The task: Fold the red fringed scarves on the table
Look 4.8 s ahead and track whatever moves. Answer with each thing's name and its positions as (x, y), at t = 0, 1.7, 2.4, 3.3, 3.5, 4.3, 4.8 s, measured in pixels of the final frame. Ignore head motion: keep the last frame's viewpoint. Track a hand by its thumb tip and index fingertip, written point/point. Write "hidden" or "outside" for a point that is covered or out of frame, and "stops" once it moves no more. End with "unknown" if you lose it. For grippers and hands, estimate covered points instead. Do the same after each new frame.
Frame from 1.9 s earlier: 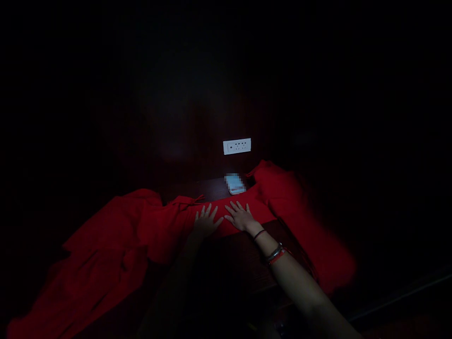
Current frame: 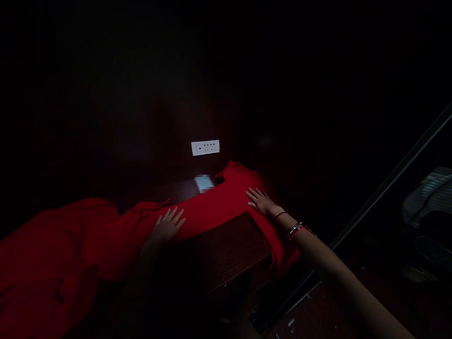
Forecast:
left hand: (182, 222)/(184, 214) (175, 199)/(174, 203) (244, 172)/(246, 172) (252, 172)/(259, 165) (246, 173)/(250, 167) (242, 173)/(245, 168) (250, 173)/(251, 169)
right hand: (249, 203)/(246, 192) (209, 220)/(207, 222) (272, 197)/(269, 186) (266, 194)/(263, 188) (270, 195)/(264, 189) (270, 191)/(263, 187) (264, 188)/(260, 182)

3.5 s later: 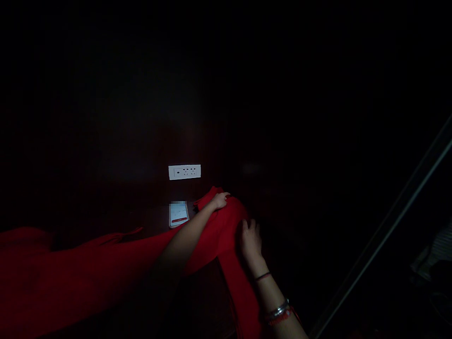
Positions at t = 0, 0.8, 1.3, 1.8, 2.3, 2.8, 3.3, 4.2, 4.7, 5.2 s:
red fringed scarf: (140, 264) (129, 267) (136, 266) (150, 260) (154, 262) (129, 269) (128, 263) (127, 269) (128, 269) (131, 268)
right hand: (248, 232)/(243, 223) (248, 228)/(242, 221) (242, 223)/(239, 214) (224, 226)/(236, 211) (213, 231)/(226, 212) (150, 260)/(163, 242) (147, 270)/(148, 259) (149, 281)/(149, 283) (145, 279)/(157, 253) unknown

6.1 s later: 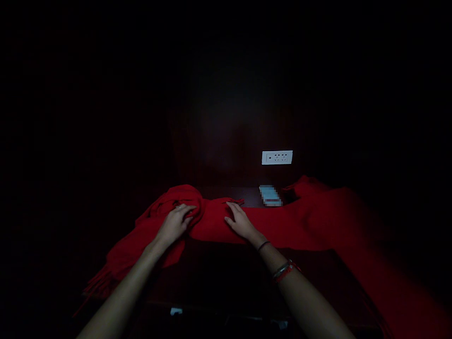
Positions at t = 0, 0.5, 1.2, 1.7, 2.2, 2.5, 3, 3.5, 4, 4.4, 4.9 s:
red fringed scarf: (222, 224) (218, 226) (218, 220) (221, 223) (220, 225) (219, 223) (226, 224) (231, 221) (238, 225) (242, 227) (248, 223)
left hand: (192, 218)/(197, 210) (189, 239)/(192, 226) (160, 195)/(163, 201) (178, 236)/(179, 233) (169, 226)/(173, 218) (144, 182)/(143, 173) (197, 197)/(192, 188) (192, 194)/(190, 189) (228, 233)/(229, 223) (228, 237)/(235, 229) (240, 228)/(240, 229)
right hand: (226, 218)/(226, 203) (228, 232)/(214, 228) (231, 210)/(230, 215) (236, 207)/(234, 211) (235, 210)/(232, 213) (231, 212)/(228, 216) (238, 213)/(235, 211) (245, 223)/(245, 217) (247, 224)/(247, 217) (252, 239)/(249, 226) (263, 243)/(260, 232)

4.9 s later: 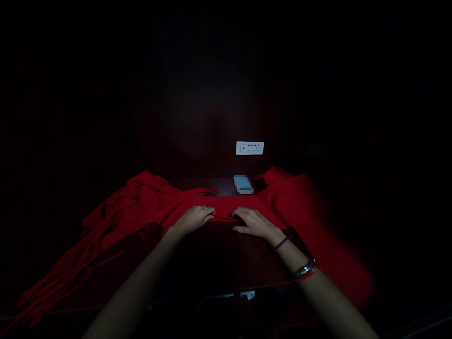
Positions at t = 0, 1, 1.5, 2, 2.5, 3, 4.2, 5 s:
red fringed scarf: (220, 210) (217, 216) (218, 202) (257, 192) (240, 200) (233, 199) (227, 207) (220, 210)
left hand: (212, 216)/(213, 217) (216, 204)/(217, 198) unknown
right hand: (235, 227)/(232, 218) (233, 222)/(232, 222) (247, 207)/(239, 199) (331, 198)/(323, 192) (332, 203)/(325, 203) (331, 209)/(324, 199) (292, 219)/(288, 217) (306, 210)/(299, 206)

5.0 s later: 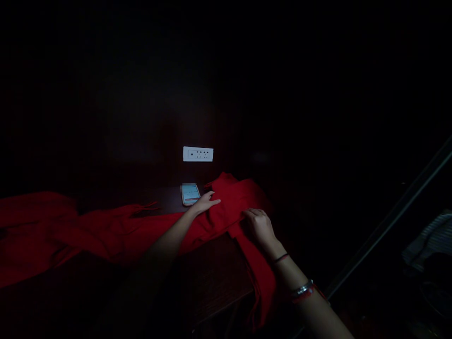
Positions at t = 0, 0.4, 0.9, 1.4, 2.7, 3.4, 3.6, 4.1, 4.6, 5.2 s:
red fringed scarf: (155, 231) (155, 230) (151, 229) (154, 229) (154, 232) (172, 235) (171, 240) (154, 240) (137, 242) (134, 256)
left hand: (219, 197)/(218, 194) (215, 198)/(214, 195) (212, 198)/(208, 202) (216, 195)/(215, 194) (190, 247)/(199, 244) (180, 217)/(168, 207) (181, 219)/(174, 205) (138, 235)/(135, 215) (116, 230)/(118, 230) (117, 249)/(124, 240)
right hand: (248, 217)/(242, 214) (250, 226)/(242, 224) (259, 220)/(255, 215) (254, 215)/(250, 215) (256, 223)/(251, 225) (220, 214)/(224, 196) (218, 212)/(224, 194) (173, 248)/(178, 226) (173, 238)/(177, 224) (163, 227)/(159, 223)

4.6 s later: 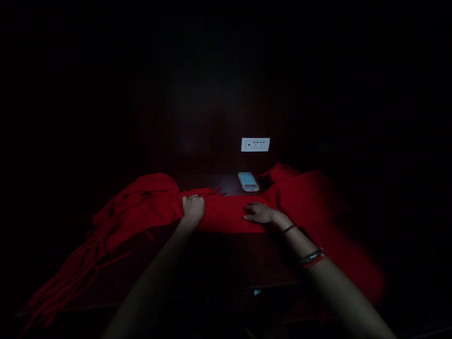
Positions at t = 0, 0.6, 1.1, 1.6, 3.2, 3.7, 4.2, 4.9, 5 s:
red fringed scarf: (215, 214) (214, 224) (211, 210) (207, 228) (191, 204) (214, 205) (220, 207) stops
left hand: (202, 202)/(202, 203) (206, 216)/(207, 211) (177, 191)/(173, 193) (161, 214)/(164, 207) (97, 151)/(89, 148) (202, 204)/(206, 195) (204, 215)/(210, 217) (216, 221)/(224, 221) (223, 224)/(231, 222)
right hand: (241, 216)/(242, 205) (231, 206)/(228, 202) (241, 201)/(233, 198) (255, 199)/(248, 192) (251, 186)/(250, 185) (248, 212)/(244, 208) unknown

